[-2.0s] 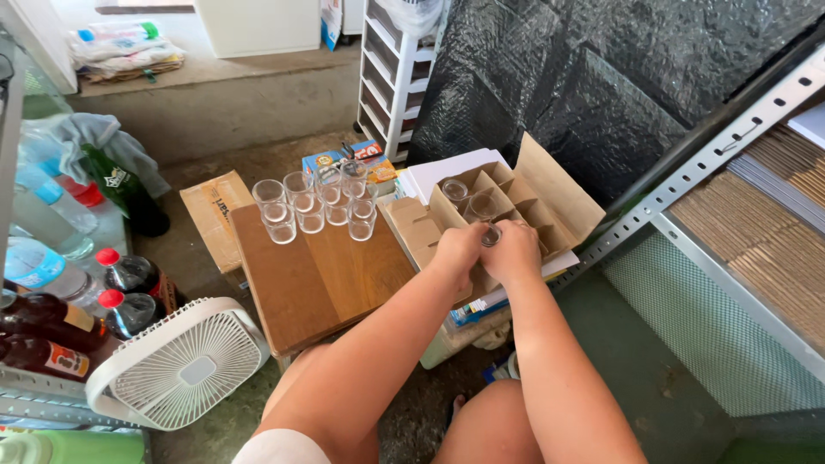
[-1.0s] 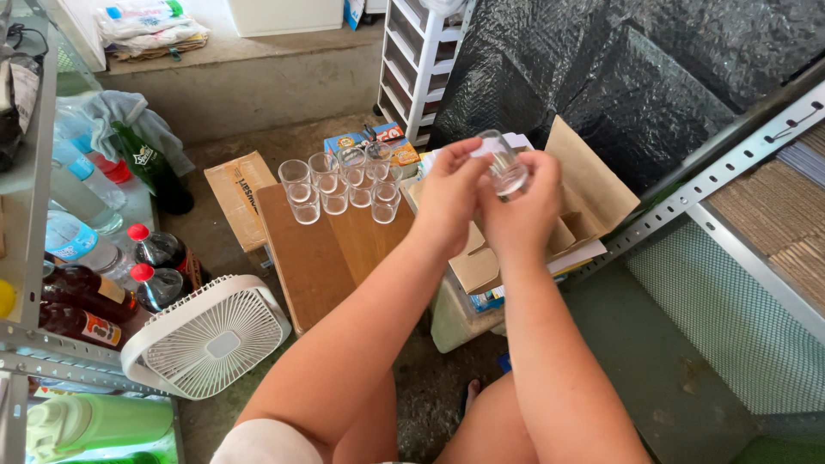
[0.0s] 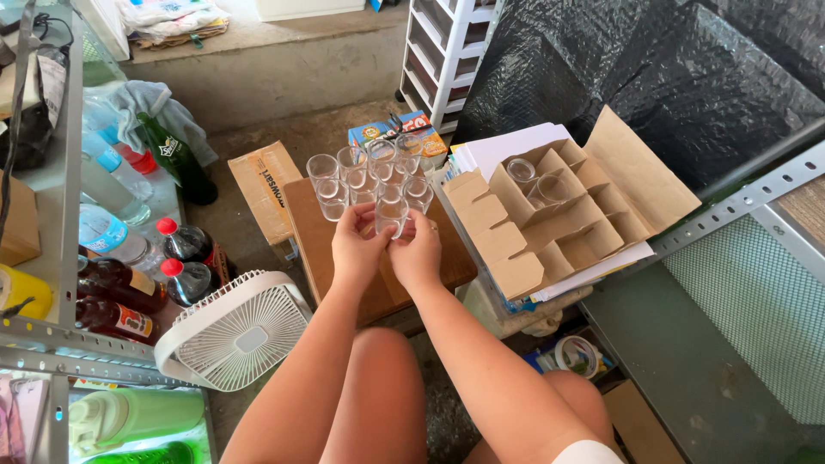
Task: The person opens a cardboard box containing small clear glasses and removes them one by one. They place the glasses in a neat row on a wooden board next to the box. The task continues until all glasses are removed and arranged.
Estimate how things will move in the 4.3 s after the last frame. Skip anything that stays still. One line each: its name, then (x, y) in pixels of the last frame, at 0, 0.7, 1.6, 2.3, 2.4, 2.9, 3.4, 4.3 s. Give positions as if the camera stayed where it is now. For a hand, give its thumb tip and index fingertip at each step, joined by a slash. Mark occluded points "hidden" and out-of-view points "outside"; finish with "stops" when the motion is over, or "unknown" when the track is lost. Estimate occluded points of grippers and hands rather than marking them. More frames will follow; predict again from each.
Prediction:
small clear shot glass: (547, 192) (547, 192) (547, 192) (556, 187) (556, 186) (565, 184) (579, 160) (363, 237)
left hand: (396, 229)/(374, 205) (394, 223)/(372, 206) (415, 218)/(415, 215) (545, 198)/(528, 193) (544, 200)/(530, 193) (541, 202)/(535, 188) (563, 185)/(562, 141) (364, 256)/(342, 231)
right hand: (395, 239)/(409, 214) (389, 237)/(405, 211) (416, 226)/(410, 210) (545, 196)/(572, 180) (537, 197)/(570, 180) (546, 192)/(576, 180) (565, 165)/(592, 146) (353, 248)/(382, 223)

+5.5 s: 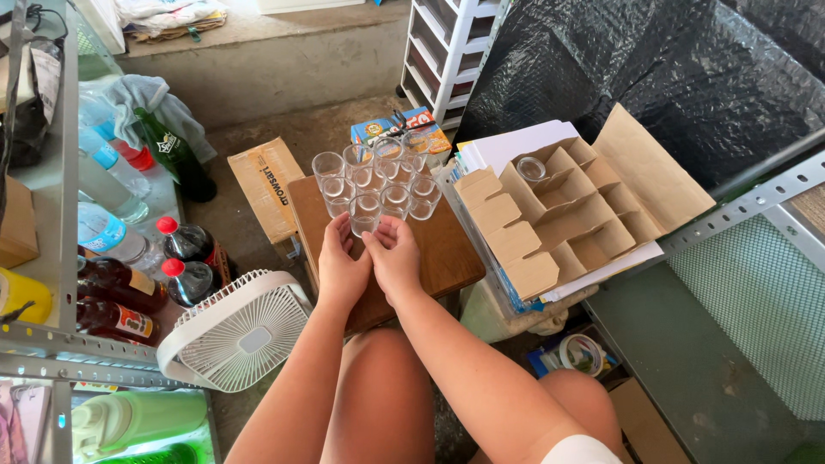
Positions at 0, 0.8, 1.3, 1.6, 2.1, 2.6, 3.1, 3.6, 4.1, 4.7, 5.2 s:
small clear shot glass: (531, 170) (531, 170) (531, 170) (536, 171) (536, 171) (568, 136) (552, 119) (440, 179) (402, 241) (393, 233) (396, 238)
left hand: (372, 239)/(345, 217) (449, 242)/(439, 219) (544, 189)/(539, 171) (537, 186)/(515, 171) (535, 187)/(518, 175) (548, 158)/(544, 137) (527, 131)/(526, 101) (433, 207)/(420, 172) (403, 255)/(383, 237) (393, 251)/(373, 239) (383, 244)/(364, 238)
right hand: (364, 233)/(383, 218) (436, 228)/(440, 217) (551, 168)/(557, 156) (539, 186)/(537, 159) (537, 184)/(531, 157) (553, 155)/(574, 114) (532, 135)/(584, 102) (420, 207)/(464, 178) (395, 258)/(417, 234) (391, 253)/(407, 229) (413, 270)/(420, 251)

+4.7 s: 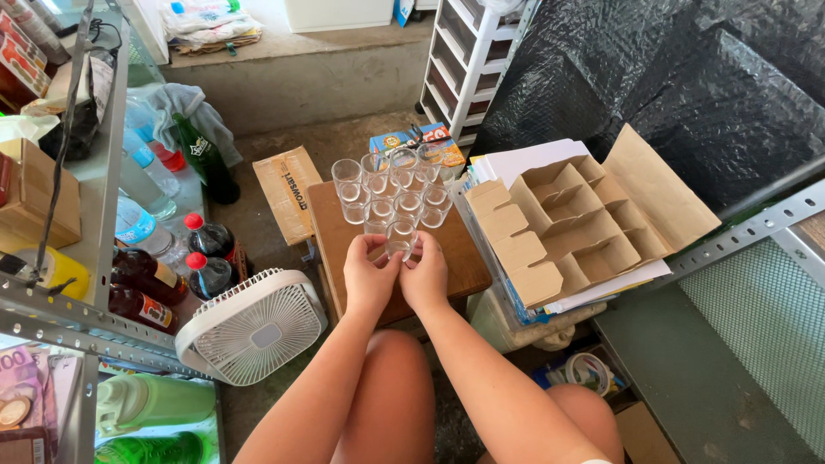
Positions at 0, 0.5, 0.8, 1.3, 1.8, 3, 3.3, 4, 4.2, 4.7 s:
cardboard box with dividers: (584, 223) (584, 223) (584, 223) (595, 221) (604, 221) (601, 221) (599, 219) (598, 222) stops
left hand: (400, 254)/(382, 242) (390, 246)/(373, 238) (448, 251)/(434, 239) (529, 222)/(518, 205) (599, 198)/(580, 196) (607, 190)/(572, 190) (608, 197)/(581, 185) (615, 198)/(577, 205) (621, 200)/(580, 208) (605, 218)/(582, 187)
right hand: (399, 256)/(415, 235) (417, 272)/(425, 253) (499, 294)/(517, 257) (551, 269)/(578, 243) (594, 251)/(603, 239) (606, 242)/(605, 231) (605, 249)/(608, 233) (610, 247)/(605, 242) (609, 246)/(603, 243) (610, 248)/(629, 237)

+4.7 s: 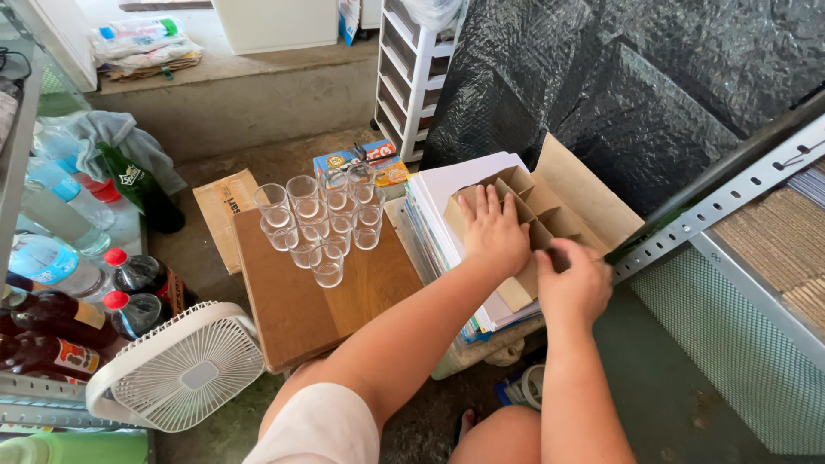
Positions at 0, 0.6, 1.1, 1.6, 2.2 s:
left hand: (529, 227)/(508, 197) (511, 229)/(497, 182) (509, 226)/(462, 193) (509, 224)/(476, 194) (520, 223)/(470, 193)
right hand: (538, 257)/(554, 244) (621, 241)/(632, 225) (611, 237)/(650, 221) (606, 226)/(609, 221) (555, 277)/(552, 264)

